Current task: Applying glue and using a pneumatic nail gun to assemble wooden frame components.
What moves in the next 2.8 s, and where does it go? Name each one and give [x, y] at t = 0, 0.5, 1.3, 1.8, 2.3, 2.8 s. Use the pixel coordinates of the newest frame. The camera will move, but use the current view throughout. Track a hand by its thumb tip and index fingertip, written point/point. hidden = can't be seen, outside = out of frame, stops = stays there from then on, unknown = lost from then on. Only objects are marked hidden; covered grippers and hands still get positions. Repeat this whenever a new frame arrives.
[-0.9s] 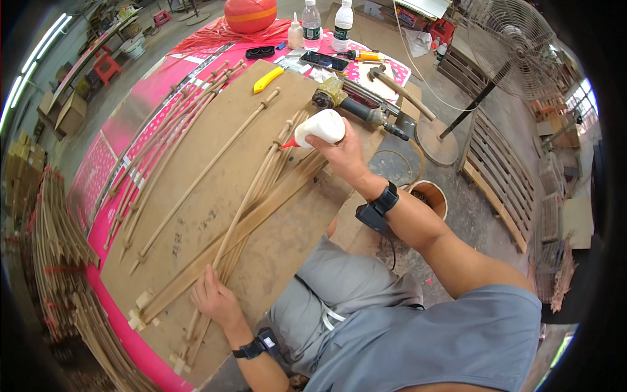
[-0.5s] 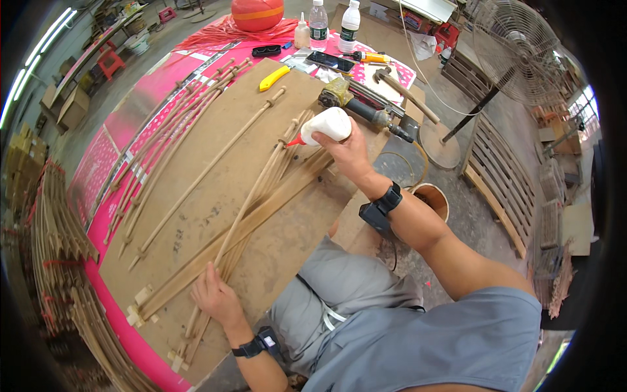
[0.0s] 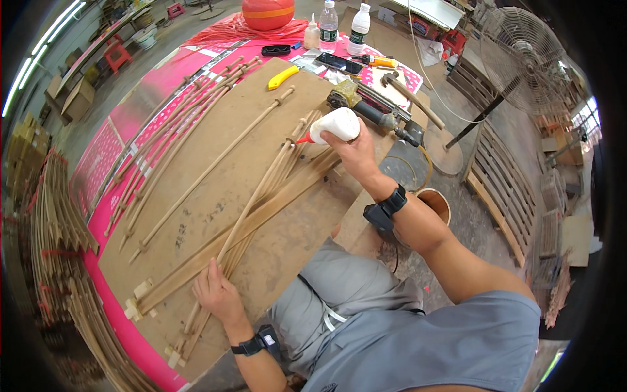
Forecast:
white glue bottle with red nozzle: [333, 127] [301, 182] [285, 196] [291, 195] [254, 256] [215, 325]
long wooden dowel with knobs: [247, 207] [244, 211] [240, 225] [241, 224] [230, 242] [221, 240]
left hand: [217, 269]/[212, 260] [219, 267]/[214, 259] [224, 263]/[219, 254] [227, 261]/[221, 253] [232, 259]/[222, 249] [226, 255]/[217, 244]
right hand: [322, 135]/[335, 118] [292, 198]/[299, 168] [276, 213]/[284, 185] [282, 213]/[289, 183] [258, 275]/[249, 243] [225, 338]/[203, 310]

